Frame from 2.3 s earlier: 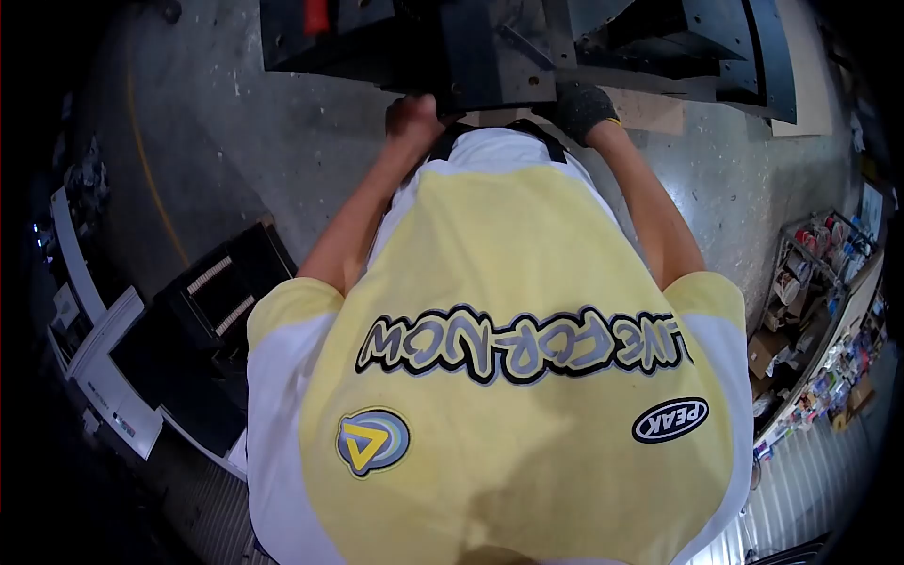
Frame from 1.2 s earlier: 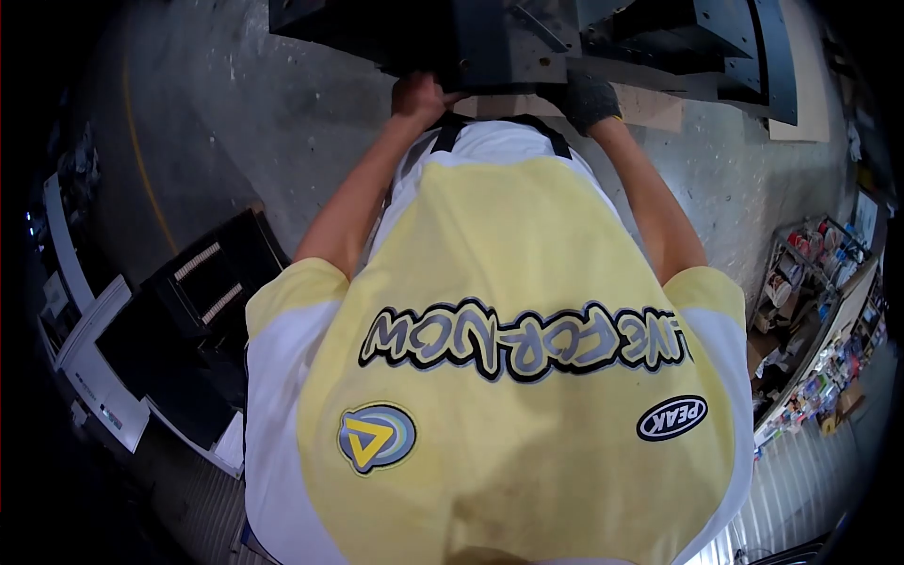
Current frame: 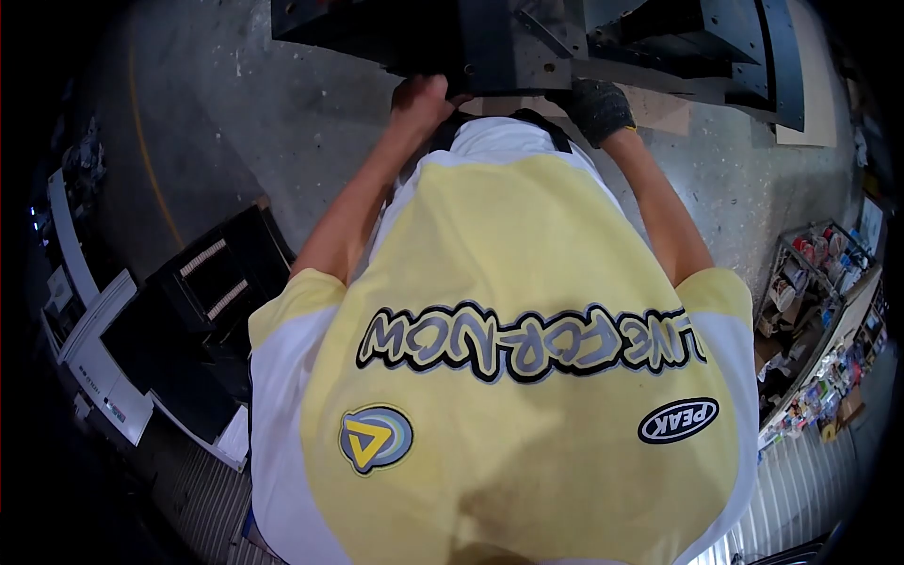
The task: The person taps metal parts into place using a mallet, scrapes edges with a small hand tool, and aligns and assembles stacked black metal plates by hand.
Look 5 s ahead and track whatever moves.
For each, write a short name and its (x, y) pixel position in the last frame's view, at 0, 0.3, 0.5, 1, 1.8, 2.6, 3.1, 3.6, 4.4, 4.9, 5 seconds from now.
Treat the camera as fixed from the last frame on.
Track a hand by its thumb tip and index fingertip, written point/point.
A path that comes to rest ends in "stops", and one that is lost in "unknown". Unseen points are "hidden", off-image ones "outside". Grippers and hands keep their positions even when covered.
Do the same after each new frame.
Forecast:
left hand: (467, 97)/(441, 86) (467, 99)/(439, 85) (462, 100)/(440, 79) (465, 99)/(442, 81) (466, 96)/(441, 87) (462, 84)/(437, 66) (474, 93)/(442, 57) (469, 81)/(456, 66) (476, 94)/(469, 87) (453, 59)/(467, 57) (456, 59)/(473, 56)
right hand: (555, 97)/(564, 89) (559, 97)/(567, 90) (563, 94)/(571, 87) (558, 94)/(566, 87) (563, 95)/(571, 89) (582, 61)/(582, 45) (565, 22)/(557, 17) (572, 60)/(573, 38) (579, 53)/(561, 48) (555, 53)/(539, 48) (553, 43)/(533, 40)

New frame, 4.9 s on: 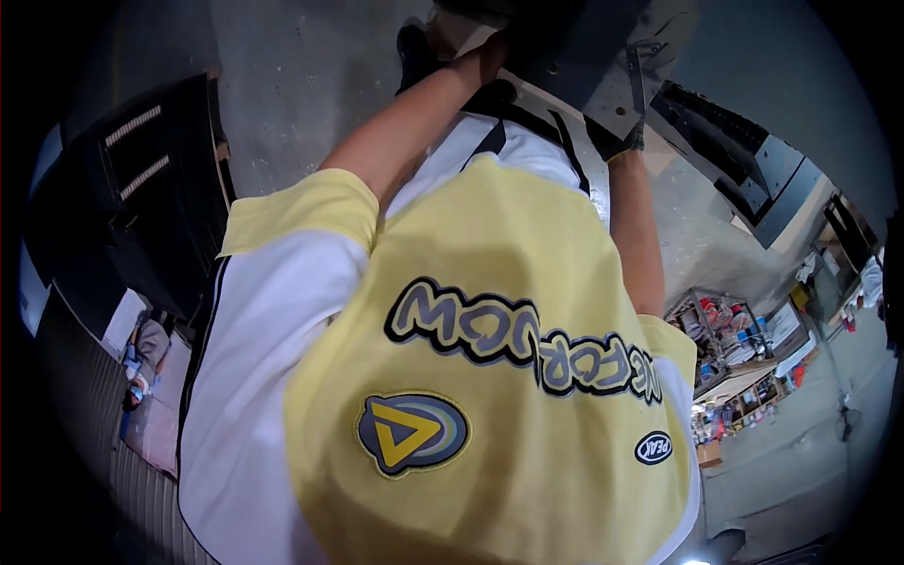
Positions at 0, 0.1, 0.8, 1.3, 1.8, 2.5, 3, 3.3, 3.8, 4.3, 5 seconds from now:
red mallet: outside outside outside outside outside hidden (823, 147) (704, 266) (577, 150) (551, 107) (537, 100)
left hand: (518, 25)/(529, 28) (520, 26)/(535, 30) (510, 25)/(532, 32) (518, 25)/(533, 33) (518, 53)/(526, 50) (517, 63)/(521, 65) (489, 47)/(493, 45) (494, 34)/(509, 36) (477, 23)/(489, 30) (491, 22)/(499, 34) (503, 24)/(508, 36)
right hand: (619, 82)/(605, 66) (626, 76)/(607, 57) (623, 72)/(604, 56) (621, 79)/(602, 63) (751, 108)/(731, 80) unknown

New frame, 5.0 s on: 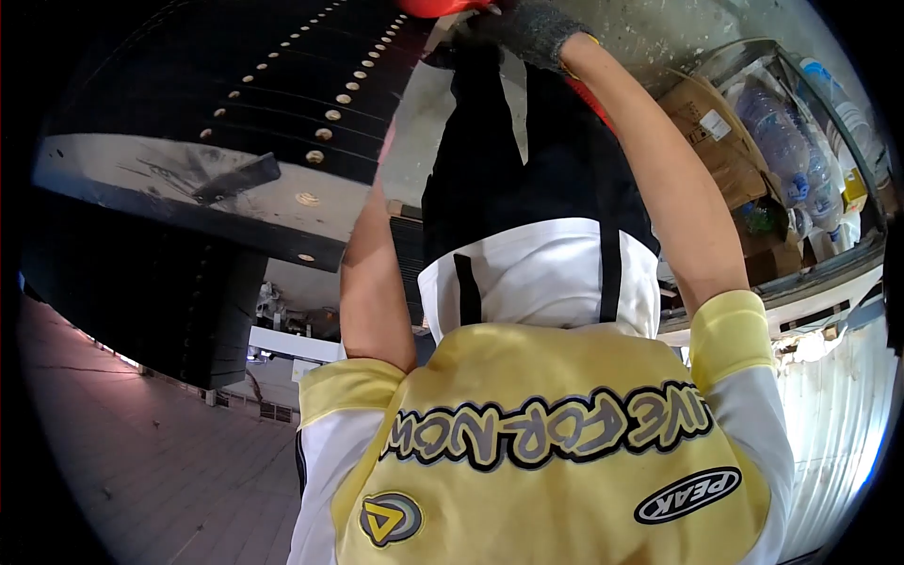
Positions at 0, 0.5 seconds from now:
red mallet: (473, 14) (474, 85)
right hand: (474, 20)/(484, 17) (452, 66)/(460, 70)

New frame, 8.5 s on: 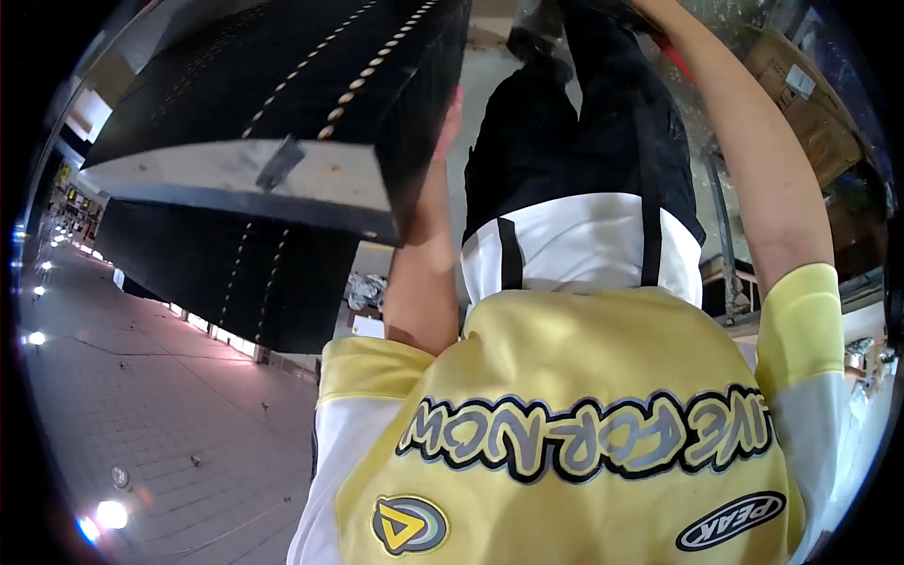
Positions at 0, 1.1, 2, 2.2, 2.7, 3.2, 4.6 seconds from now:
red mallet: (672, 56) hidden (499, 124) (479, 107) (482, 105) (628, 122) (183, 339)
left hand: (397, 86)/(417, 60) (431, 163)/(434, 151) (301, 332)/(280, 316) (298, 326)/(279, 306) (294, 321)/(281, 305) (301, 344)/(294, 337) (277, 350)/(261, 350)
right hand: outside (567, 208)/(569, 208) (509, 145)/(506, 127) (486, 124)/(494, 120) (486, 123)/(489, 109) (623, 145)/(631, 131) (199, 343)/(196, 327)

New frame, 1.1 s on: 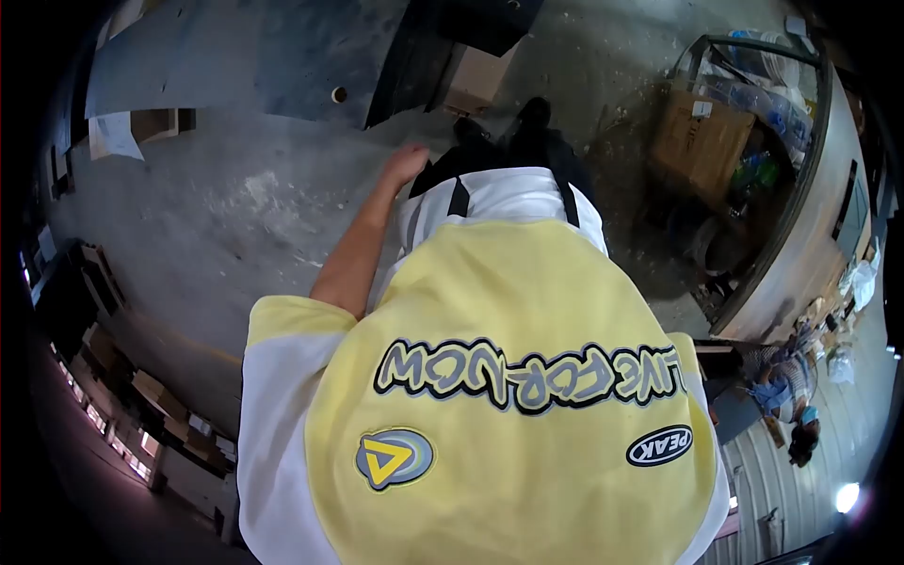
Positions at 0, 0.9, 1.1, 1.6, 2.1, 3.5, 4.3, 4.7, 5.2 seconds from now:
red mallet: hidden (489, 130) (482, 101) (476, 114) (587, 142) (155, 42) (193, 34) stops
left hand: (426, 150)/(426, 150) outside outside outside outside (168, 304)/(150, 274) (487, 55)/(478, 0) outside outside
right hand: (551, 204)/(551, 208) (498, 145)/(494, 137) (488, 110)/(490, 118) (481, 124)/(479, 123) (587, 157)/(589, 153) (161, 58)/(176, 48) outside outside outside

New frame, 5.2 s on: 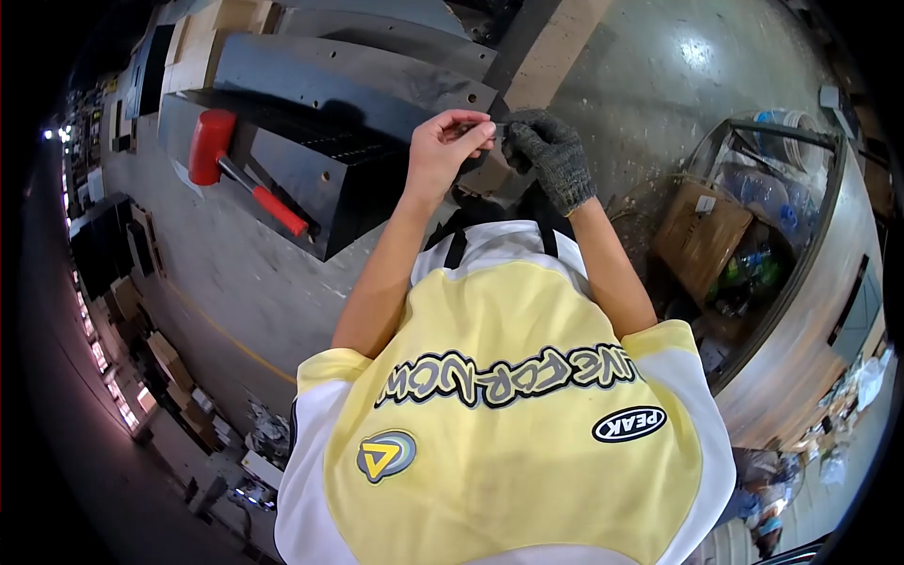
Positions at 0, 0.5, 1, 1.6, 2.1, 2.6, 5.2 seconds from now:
thin metal scraper blade: (497, 129) (506, 167) (503, 160) (511, 166) (533, 114) hidden hidden
left hand: (488, 127)/(488, 122) (501, 174)/(505, 164) (483, 170)/(482, 154) (506, 161)/(499, 154) (441, 114)/(436, 120) (438, 117)/(432, 121) (431, 118)/(425, 126)
right hand: (512, 131)/(505, 125) (522, 171)/(505, 154) (519, 155)/(512, 139) (517, 178)/(515, 159) (532, 119)/(538, 114) (512, 110)/(516, 108) (509, 112)/(504, 101)

